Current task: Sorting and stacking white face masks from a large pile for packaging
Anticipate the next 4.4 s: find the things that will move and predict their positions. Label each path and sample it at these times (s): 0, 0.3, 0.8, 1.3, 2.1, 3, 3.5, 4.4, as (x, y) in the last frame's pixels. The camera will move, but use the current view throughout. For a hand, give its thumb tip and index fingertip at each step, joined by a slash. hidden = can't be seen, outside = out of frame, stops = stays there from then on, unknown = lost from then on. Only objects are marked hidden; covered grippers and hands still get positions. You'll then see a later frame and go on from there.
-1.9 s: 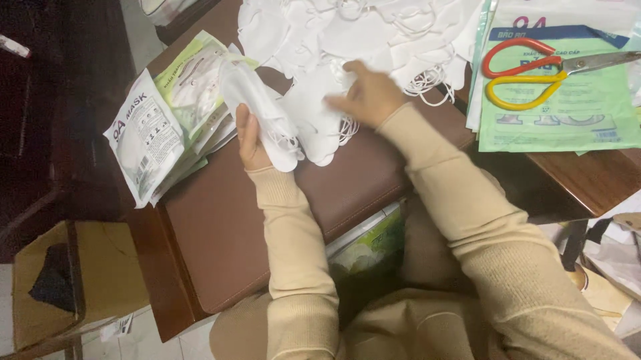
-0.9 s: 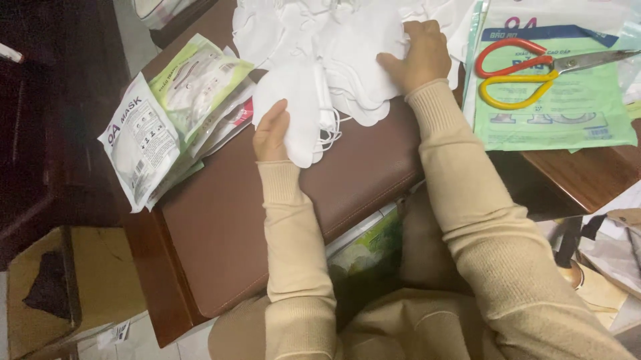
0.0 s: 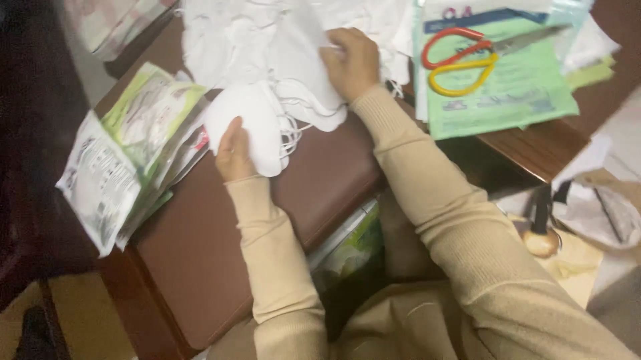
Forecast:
stack of white face masks: (248, 125) (256, 129) (250, 120) (251, 122) (251, 123) (265, 131) (271, 140) (269, 131)
white face mask: (301, 55) (255, 67) hidden hidden hidden hidden hidden hidden
white face mask: hidden hidden (303, 57) (300, 55) (302, 57) (271, 75) (270, 95) (268, 118)
left hand: (243, 131)/(235, 121) (216, 129)/(241, 114) (238, 128)/(231, 114) (240, 127)/(232, 114) (241, 127)/(232, 116) (242, 122)/(241, 110) (241, 125)/(254, 124) (231, 126)/(237, 115)
right hand: (324, 49)/(325, 37) (283, 71)/(288, 56) (305, 66)/(328, 23) (322, 72)/(320, 63) (321, 67)/(337, 19) (293, 66)/(301, 62) (291, 70)/(288, 72) (287, 82)/(291, 82)

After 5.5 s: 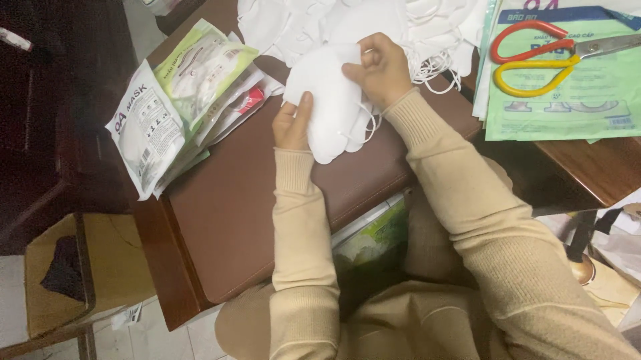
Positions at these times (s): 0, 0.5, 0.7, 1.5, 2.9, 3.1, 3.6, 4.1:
stack of white face masks: (325, 100) (304, 96) (304, 96) (315, 104) (309, 98) (318, 96) (316, 97) (309, 96)
white face mask: hidden (361, 47) (363, 47) (316, 75) (303, 84) (314, 84) hidden hidden
left hand: (308, 96)/(309, 85) (285, 97)/(281, 88) (285, 97)/(281, 89) (279, 92)/(290, 83) (295, 97)/(282, 84) (309, 97)/(275, 77) (304, 102)/(296, 87) (296, 100)/(288, 89)
right hand: (344, 68)/(356, 57) (381, 54)/(396, 18) (379, 54)/(405, 14) (336, 73)/(340, 53) (323, 83)/(333, 64) (324, 74)/(343, 35) (350, 56)/(352, 24) (396, 41)/(397, 17)

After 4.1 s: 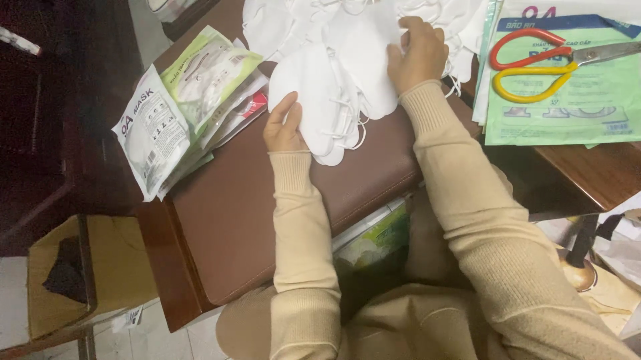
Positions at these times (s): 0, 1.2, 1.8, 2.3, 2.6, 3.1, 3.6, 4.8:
stack of white face masks: (312, 102) (318, 106) (313, 101) (321, 104) (299, 99) (295, 96) (279, 106) (310, 105)
white face mask: (363, 55) (311, 88) hidden hidden hidden hidden hidden hidden
white face mask: hidden hidden (387, 51) (324, 95) hidden hidden hidden hidden
white face mask: hidden hidden hidden hidden (357, 47) (361, 57) (320, 104) hidden
left hand: (299, 106)/(292, 95) (293, 105)/(289, 91) (295, 106)/(275, 92) (306, 98)/(299, 89) (281, 105)/(247, 92) (274, 108)/(265, 98) (261, 112)/(253, 102) (285, 98)/(294, 96)
right hand: (398, 49)/(399, 26) (346, 68)/(340, 52) (394, 30)/(390, 23) (323, 82)/(328, 76) (385, 44)/(383, 41) (373, 82)/(384, 59) (322, 129)/(336, 71) (369, 46)/(375, 38)

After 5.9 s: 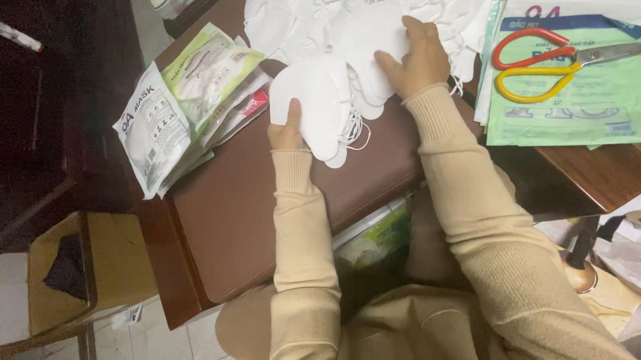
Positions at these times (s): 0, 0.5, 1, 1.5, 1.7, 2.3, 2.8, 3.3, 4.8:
white face mask: (366, 48) (361, 47) (311, 100) hidden hidden hidden hidden hidden hidden
white face mask: hidden hidden (368, 40) (366, 50) (364, 43) (312, 89) hidden hidden hidden
white face mask: hidden hidden hidden hidden hidden hidden (364, 39) (310, 90) hidden
left hand: (295, 102)/(294, 97) (296, 103)/(293, 99) (293, 100)/(291, 94) (294, 102)/(290, 96) (293, 101)/(290, 97) (298, 103)/(292, 97) (297, 102)/(290, 96) (279, 81)/(286, 89) (298, 106)/(271, 85)
right hand: (379, 54)/(405, 20) (390, 39)/(391, 32) (327, 92)/(333, 82) (392, 61)/(403, 37) (399, 37)/(401, 36) (357, 59)/(362, 51) (392, 38)/(397, 38) (328, 93)/(336, 85) (373, 44)/(386, 28)

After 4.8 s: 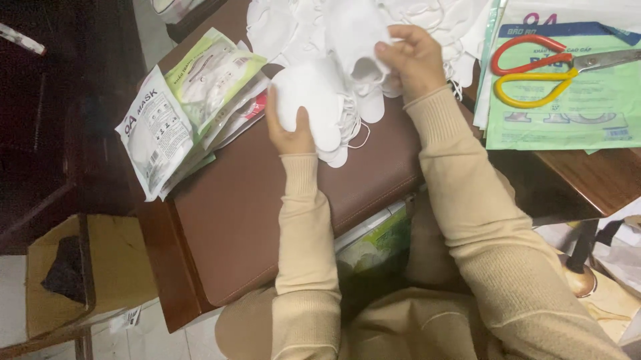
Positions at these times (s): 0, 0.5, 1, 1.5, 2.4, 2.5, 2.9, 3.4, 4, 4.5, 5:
stack of white face masks: (312, 108) (312, 111) (310, 107) (314, 112) (311, 105) (311, 104) (309, 105) (306, 103) (316, 111) (276, 106) (292, 98)
white face mask: (356, 40) (310, 97) hidden hidden hidden hidden hidden hidden hidden hidden hidden
white face mask: hidden (366, 41) (367, 45) (339, 72) hidden hidden hidden hidden hidden hidden hidden
white face mask: hidden hidden hidden hidden (357, 37) (358, 37) (364, 33) (373, 50) (317, 84) hidden hidden
left hand: (299, 110)/(272, 89) (302, 103)/(292, 93) (300, 112)/(303, 103) (282, 100)/(299, 99) (289, 105)/(289, 99) (291, 105)/(289, 99) (291, 109)/(251, 94) (291, 110)/(290, 99) (303, 102)/(305, 110) (251, 113)/(253, 93) (276, 105)/(271, 89)
right hand: (374, 49)/(387, 33) (329, 103)/(336, 86) (394, 64)/(414, 32) (340, 81)/(342, 83) (373, 59)/(374, 45) (371, 67)/(378, 37) (388, 29)/(386, 27) (403, 18)/(397, 1) (333, 66)/(330, 37) (323, 127)/(333, 68) (387, 49)/outside

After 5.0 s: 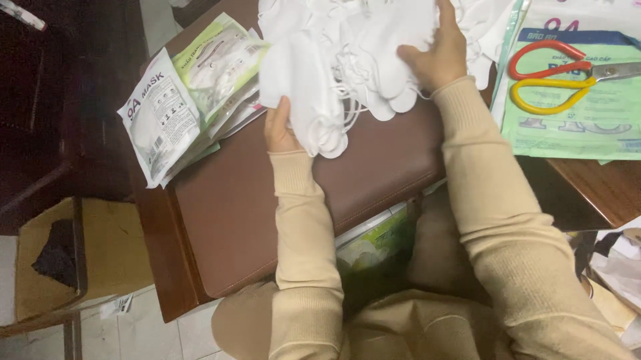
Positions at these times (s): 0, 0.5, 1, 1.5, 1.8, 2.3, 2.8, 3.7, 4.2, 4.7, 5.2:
stack of white face masks: (302, 92) (321, 99) (321, 105) (327, 103) (324, 103) (326, 100) (326, 95) (326, 97) (323, 107) (333, 105) (334, 102)
white face mask: (386, 45) (389, 52) (359, 54) (332, 83) (333, 78) (326, 87) (326, 87) hidden hidden hidden hidden
white face mask: hidden hidden hidden (396, 30) (396, 30) (396, 30) (396, 30) (387, 42) (352, 53) (339, 92) (340, 96)
left hand: (286, 99)/(281, 82) (305, 98)/(299, 86) (307, 98)/(303, 88) (307, 95)/(306, 85) (304, 95)/(303, 85) (302, 94)/(304, 83) (294, 91)/(307, 83) (310, 96)/(300, 86) (306, 101)/(303, 86) (311, 95)/(316, 89) (312, 95)/(315, 89)
right hand: (402, 48)/outside (420, 46)/(435, 10) (389, 42)/(401, 35) (363, 65)/(364, 65) (374, 56)/(374, 52) (361, 66)/(367, 65) (366, 62)/(373, 58) (420, 38)/(423, 35) (378, 50)/(384, 48) (364, 66)/(368, 61) (364, 66)/(373, 56)

